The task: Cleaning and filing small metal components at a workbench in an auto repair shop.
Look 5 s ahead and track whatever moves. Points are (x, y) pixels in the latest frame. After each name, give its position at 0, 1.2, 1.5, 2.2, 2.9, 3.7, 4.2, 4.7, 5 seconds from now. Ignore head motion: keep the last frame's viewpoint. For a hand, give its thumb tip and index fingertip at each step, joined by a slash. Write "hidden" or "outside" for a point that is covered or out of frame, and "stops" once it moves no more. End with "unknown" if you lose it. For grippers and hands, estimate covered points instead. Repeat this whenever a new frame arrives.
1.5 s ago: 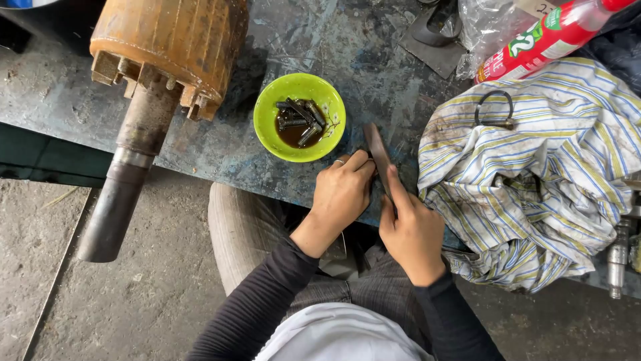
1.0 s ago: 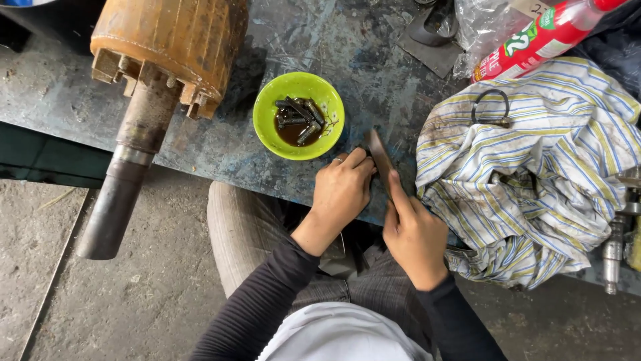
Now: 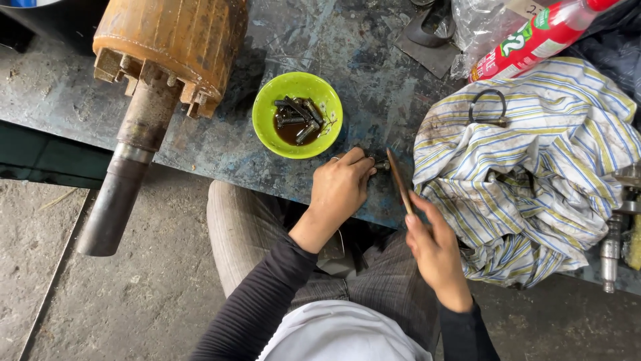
wooden-handled wire brush: (401, 186) (397, 164) (391, 152) (405, 182) (400, 175) (411, 144) (395, 163) (397, 167) (393, 148)
left hand: (372, 169)/(370, 166) (375, 166)/(371, 170) (375, 166)/(370, 171) (378, 167)/(381, 159) (379, 163)/(367, 169) (377, 155)/(367, 167) stops
right hand: (412, 217)/(408, 197) (402, 193)/(401, 174) (400, 184)/(398, 162) (415, 232)/(419, 197) (406, 210)/(408, 180) (412, 179)/(417, 151) (397, 198)/(401, 168) (397, 206)/(401, 175) (394, 182)/(398, 153)

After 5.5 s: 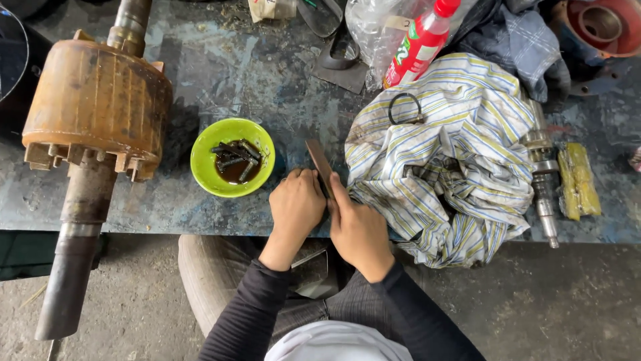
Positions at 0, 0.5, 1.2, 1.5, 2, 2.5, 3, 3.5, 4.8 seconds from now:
wooden-handled wire brush: (324, 172) (330, 163) (321, 175) (320, 166) (334, 188) (329, 192) (328, 180) (326, 179) (329, 191)
left hand: (316, 175)/(312, 188) (323, 183)/(311, 173) (315, 188)/(309, 186) (316, 194)/(312, 183) (312, 190)/(311, 187) (312, 189)/(309, 182) (315, 190)/(312, 192) stops
right hand: (333, 204)/(332, 174) (334, 190)/(337, 163) (330, 209)/(328, 177) (328, 197)/(326, 170) (335, 227)/(343, 196) (323, 235)/(336, 200) (324, 219)/(333, 184) (327, 217)/(330, 185) (331, 227)/(334, 196)

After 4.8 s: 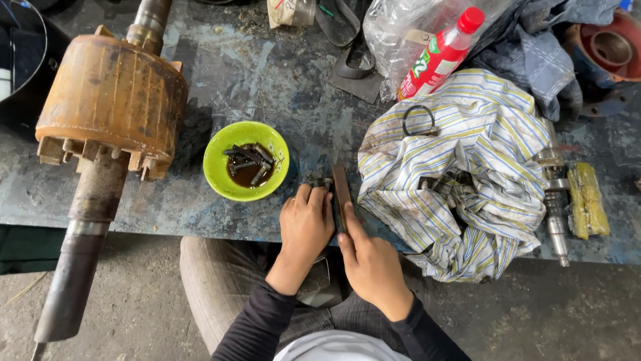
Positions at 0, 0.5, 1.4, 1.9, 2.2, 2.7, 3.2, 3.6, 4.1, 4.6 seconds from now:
wooden-handled wire brush: (344, 199) (345, 193) (346, 202) (338, 191) (340, 178) (345, 183) (344, 184) (346, 184) (340, 180) (369, 175)
small steel bolt: (327, 186) (330, 187) (327, 185) (326, 188) (325, 189) (329, 182) (329, 188) (330, 190) (329, 187) (342, 200)
left hand: (329, 196)/(324, 197) (331, 199)/(326, 200) (324, 192)/(324, 189) (321, 196)/(323, 191) (326, 205)/(320, 194) (323, 190)/(320, 193) (322, 198)/(319, 200) (323, 200)/(320, 203) (326, 199)/(322, 202) (338, 207)/(344, 202)
right hand: (344, 235)/(347, 204) (345, 228)/(347, 199) (349, 237)/(347, 208) (338, 230)/(339, 195) (337, 215)/(340, 177) (339, 220)/(345, 186) (338, 221)/(343, 186) (344, 217)/(346, 187) (346, 217)/(342, 183) (374, 220)/(377, 184)

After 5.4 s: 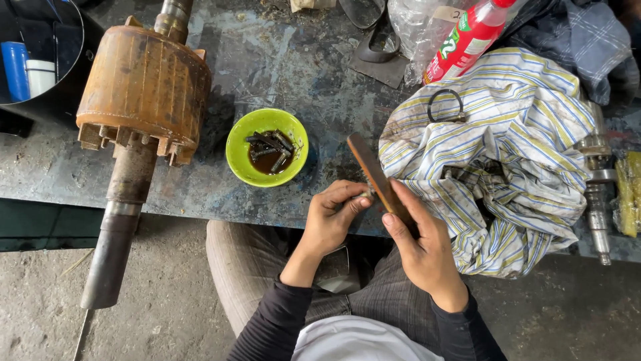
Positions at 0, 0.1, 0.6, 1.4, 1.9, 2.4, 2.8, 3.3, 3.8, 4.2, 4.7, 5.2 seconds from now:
wooden-handled wire brush: (378, 180) (375, 186) (370, 184) (385, 184) (421, 145) (349, 199) (339, 185) (347, 177) (348, 170) (363, 192) (359, 203) (338, 180)
small steel bolt: (367, 194) (359, 187) (359, 189) (353, 185) (358, 178) (332, 194) (333, 192) (335, 187) (336, 183) (339, 192) (334, 185) (334, 192)
white striped cloth: (487, 160) (487, 160) (487, 160) (487, 160) (501, 155) (491, 156) stops
left hand: (370, 199)/(371, 190) (359, 194)/(362, 184) (359, 193)/(361, 183) (349, 190)/(350, 179) (359, 184)/(363, 170) (331, 196)/(328, 188) (336, 195)/(329, 188) (335, 194)/(330, 187) (338, 194)/(330, 185) (329, 190)/(329, 186) (331, 188)/(329, 179) (333, 193)/(331, 191)
right hand: (390, 213)/(392, 178) (387, 226)/(391, 187) (384, 217)/(386, 186) (396, 213)/(398, 183) (422, 173)/(428, 148) (357, 232)/(360, 199) (350, 217)/(348, 189) (354, 208)/(355, 179) (354, 198)/(356, 171) (368, 225)/(374, 195) (366, 239)/(370, 207) (346, 212)/(347, 183)

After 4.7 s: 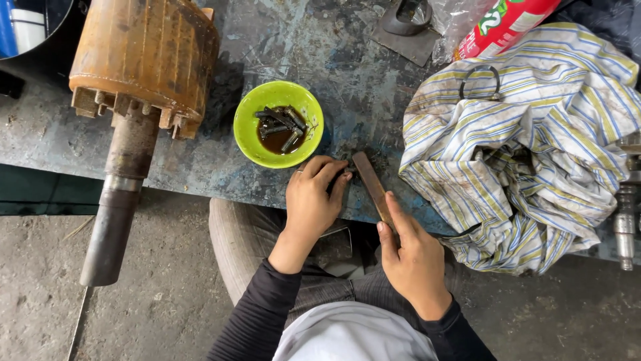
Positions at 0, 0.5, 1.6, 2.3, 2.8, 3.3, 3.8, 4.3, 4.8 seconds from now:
wooden-handled wire brush: (377, 191) (356, 164) (370, 172) (377, 185) (377, 172) (390, 182) (370, 177) (372, 176) (370, 152)
left hand: (347, 173)/(345, 163) (349, 178)/(347, 176) (353, 176)/(347, 175) (354, 177)/(353, 178) (355, 186)/(357, 174) (353, 181)/(355, 173) (354, 173)/(353, 170) stops
right hand: (381, 228)/(388, 195) (362, 200)/(365, 168) (375, 204)/(379, 175) (383, 222)/(381, 191) (382, 210)/(386, 179) (395, 222)/(401, 191) (375, 218)/(377, 188) (375, 215)/(374, 186) (376, 185)/(375, 155)

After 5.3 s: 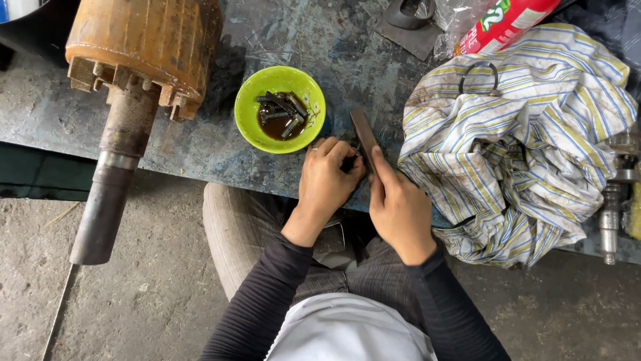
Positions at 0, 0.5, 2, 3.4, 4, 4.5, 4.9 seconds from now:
wooden-handled wire brush: (370, 146) (387, 177) (392, 135) (380, 156) (408, 154) (434, 164) (429, 189)
small steel bolt: (358, 149) (360, 160) (361, 151) (365, 156) (367, 157) (371, 136) (507, 101)
white striped cloth: (516, 145) (516, 145) (516, 145) (516, 145) (516, 145) (519, 141) (542, 149)
left hand: (356, 161)/(349, 159) (352, 164)/(355, 160) (355, 166)/(353, 159) (364, 167)/(359, 161) (362, 169)/(356, 165) (369, 146)/(363, 143) (494, 108)/(503, 81)
right hand: (374, 179)/(373, 150) (393, 212)/(392, 180) (404, 169)/(401, 143) (383, 186)/(382, 160) (412, 186)/(412, 158) (432, 202)/(444, 183) (431, 212)/(443, 190)

